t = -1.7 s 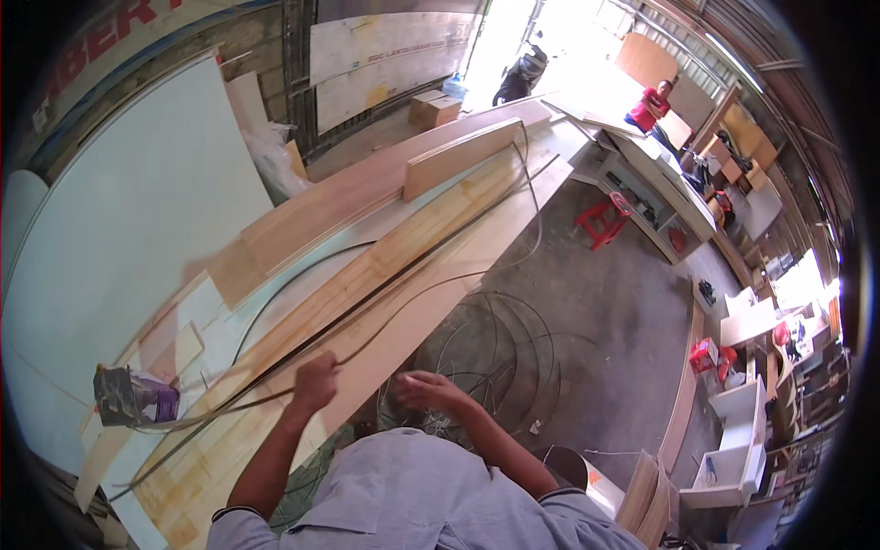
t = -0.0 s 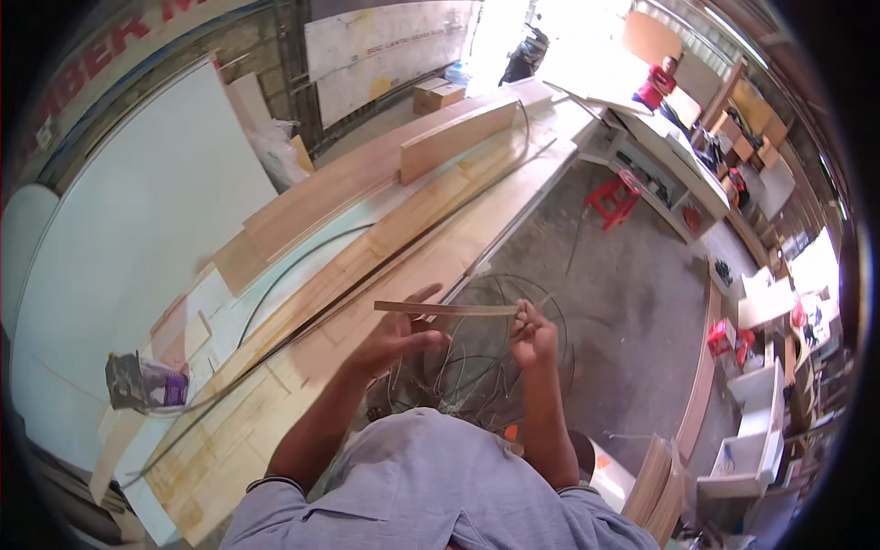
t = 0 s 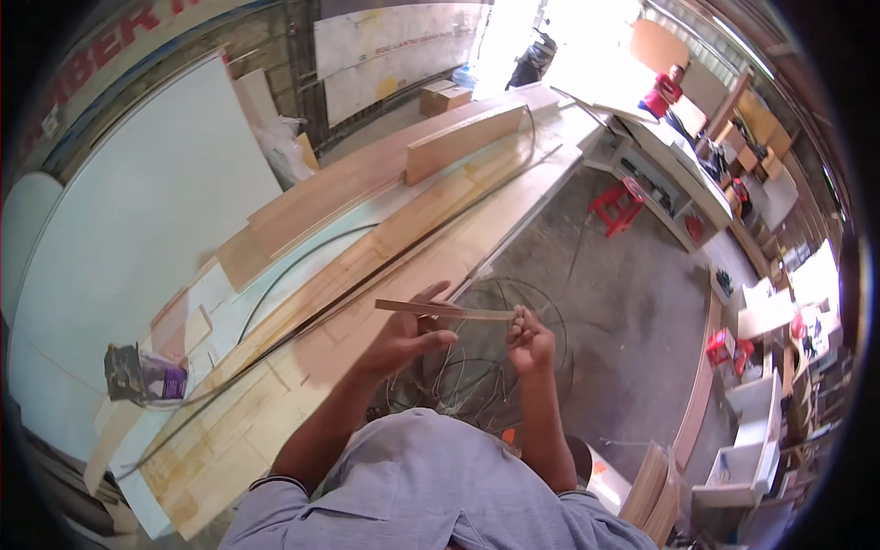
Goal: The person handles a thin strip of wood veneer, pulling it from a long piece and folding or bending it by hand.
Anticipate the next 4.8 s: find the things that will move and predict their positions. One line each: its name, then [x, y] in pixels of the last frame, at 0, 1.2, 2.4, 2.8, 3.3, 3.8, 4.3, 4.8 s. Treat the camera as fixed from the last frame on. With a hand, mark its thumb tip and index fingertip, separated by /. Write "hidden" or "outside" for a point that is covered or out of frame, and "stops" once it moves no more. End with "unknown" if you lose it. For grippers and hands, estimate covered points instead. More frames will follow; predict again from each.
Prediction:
thin wood veneer strip: [461, 313] [436, 292] [414, 304] [409, 298] [393, 265] [381, 257] [357, 281] [323, 344]
clear protective film strip: hidden hidden [451, 323] [473, 330] [505, 320] [540, 317] [579, 359] [585, 429]
left hand: [442, 317]/[452, 288] [447, 284]/[454, 306] [362, 225]/[392, 268] [340, 233]/[356, 266] [279, 185]/[288, 210] [239, 178]/[245, 203] [190, 191]/[194, 212] [123, 169]/[123, 197]
right hand: [527, 307]/[520, 303] [455, 286]/[442, 268] [461, 313]/[465, 300] [516, 336]/[521, 325] [604, 356]/[608, 346] [681, 364]/[682, 356] [697, 384]/[695, 383] [648, 431]/[649, 432]

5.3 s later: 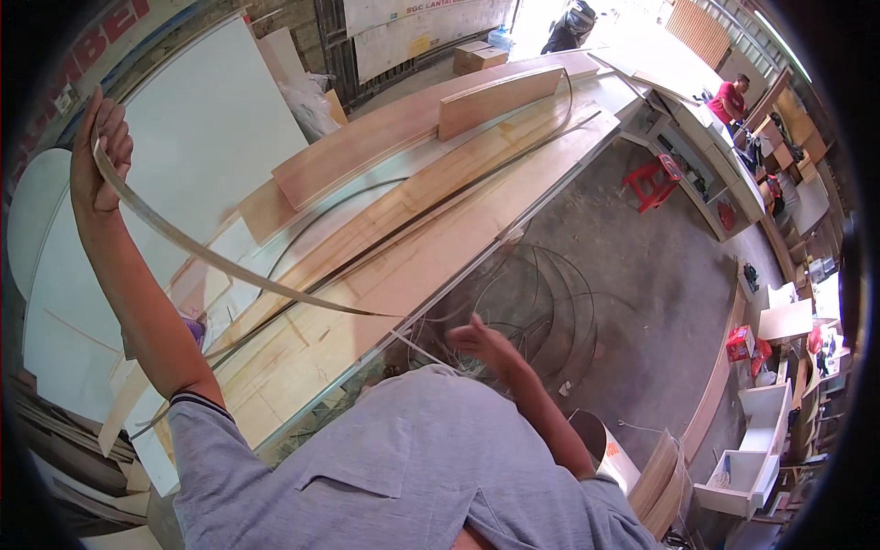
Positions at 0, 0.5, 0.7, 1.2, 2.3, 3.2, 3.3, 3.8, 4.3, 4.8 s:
thin wood veneer strip: [241, 274] [269, 235] [315, 212] [360, 237] [334, 238] [337, 206] [345, 213] [371, 221] [373, 224] [377, 228]
clear protective film strip: [424, 352] [440, 349] [450, 348] hidden hidden hidden hidden hidden hidden hidden
left hand: [99, 91]/[97, 125] [70, 193]/[128, 141] [280, 248]/[304, 211] [328, 184]/[349, 202] [221, 134]/[240, 143] [302, 154]/[321, 173] [344, 190]/[346, 205] [374, 205]/[374, 223] [373, 202]/[373, 220] [378, 208]/[378, 226]
right hand: [480, 318]/[459, 332] [363, 283]/[366, 302] [341, 258]/[354, 280] [403, 277]/[411, 314] [600, 440]/[606, 434] [360, 232]/[351, 235] [370, 232]/[363, 237] [401, 250]/[387, 244] [401, 245]/[391, 242] [410, 251]/[397, 249]

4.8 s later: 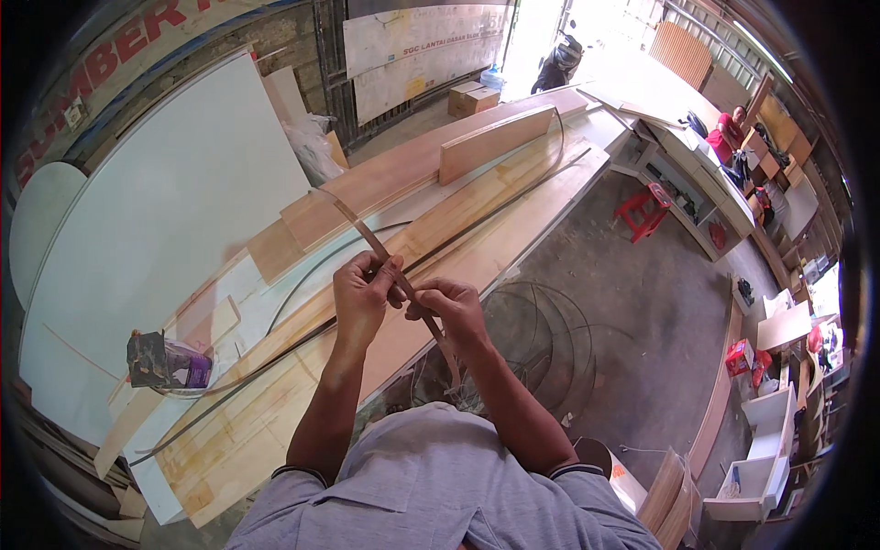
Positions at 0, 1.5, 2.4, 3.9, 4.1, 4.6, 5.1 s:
left hand: [396, 252]/[395, 269] [411, 258]/[410, 275] [407, 248]/[409, 266] [415, 254]/[412, 271] [414, 254]/[412, 271] [406, 253]/[404, 269] [417, 252]/[416, 264]
right hand: [425, 292]/[412, 291] [443, 291]/[447, 288] [435, 295]/[438, 287] [437, 302]/[437, 296] [437, 302]/[439, 296] [447, 297]/[448, 291] [445, 299]/[444, 295]

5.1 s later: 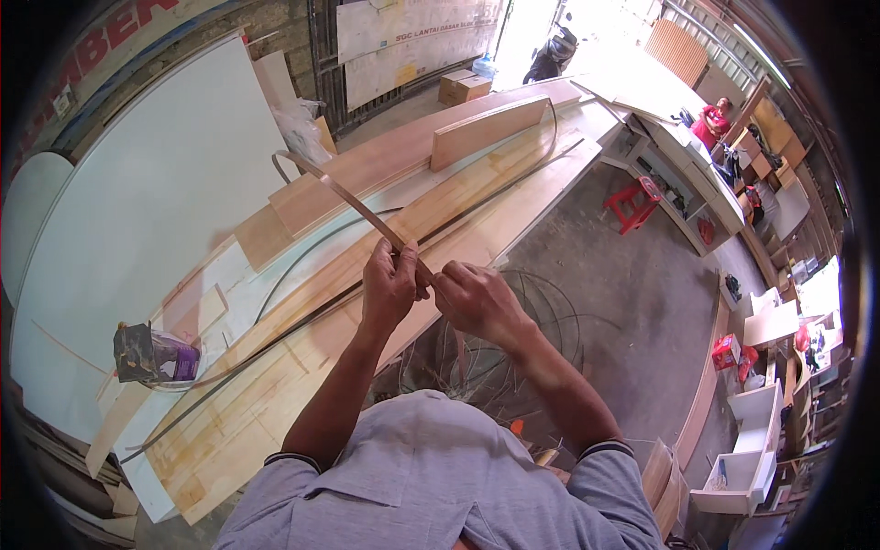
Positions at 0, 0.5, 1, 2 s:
thin wood veneer strip: [395, 241] [390, 241] [397, 244] [422, 256]
left hand: [413, 238]/[413, 251] [409, 242]/[409, 253] [416, 244]/[413, 255] [440, 267]/[435, 276]
right hand: [442, 287]/[441, 282] [449, 293]/[449, 285] [448, 296]/[445, 286] [460, 312]/[462, 305]

